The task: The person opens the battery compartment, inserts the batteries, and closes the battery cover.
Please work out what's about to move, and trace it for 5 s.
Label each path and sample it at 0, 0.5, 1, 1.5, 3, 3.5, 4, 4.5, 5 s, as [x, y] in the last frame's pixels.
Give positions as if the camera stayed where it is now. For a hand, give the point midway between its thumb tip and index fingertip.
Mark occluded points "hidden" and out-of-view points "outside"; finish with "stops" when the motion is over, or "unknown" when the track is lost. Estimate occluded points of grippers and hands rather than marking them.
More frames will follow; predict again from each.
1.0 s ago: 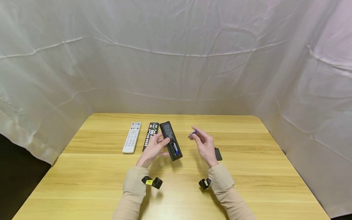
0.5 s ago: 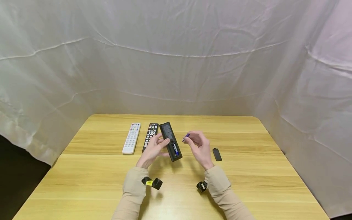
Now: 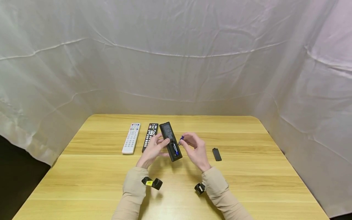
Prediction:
blue and silver battery: [181, 141] [175, 145] [174, 146] [174, 147] [173, 149] stops
right hand: [182, 139] [178, 144] [175, 145] [175, 147] stops

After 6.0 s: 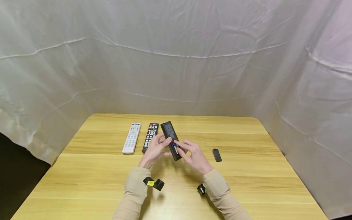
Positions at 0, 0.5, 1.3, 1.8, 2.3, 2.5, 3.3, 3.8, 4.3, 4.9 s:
black battery cover: [217, 155] [217, 155] [216, 152] [215, 151] [215, 151] [215, 149] [207, 141] [197, 141] [188, 141] [181, 144]
right hand: [177, 146] [193, 142] [210, 148] [214, 151] [216, 151] [216, 148] [205, 138] [196, 139] [187, 139] [180, 142]

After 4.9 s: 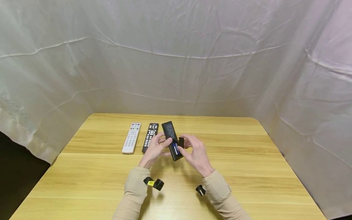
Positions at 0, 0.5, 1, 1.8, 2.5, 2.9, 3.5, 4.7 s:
right hand: [180, 142] [178, 144] [177, 146] [177, 148] [176, 147] [176, 146] [179, 143] [195, 139]

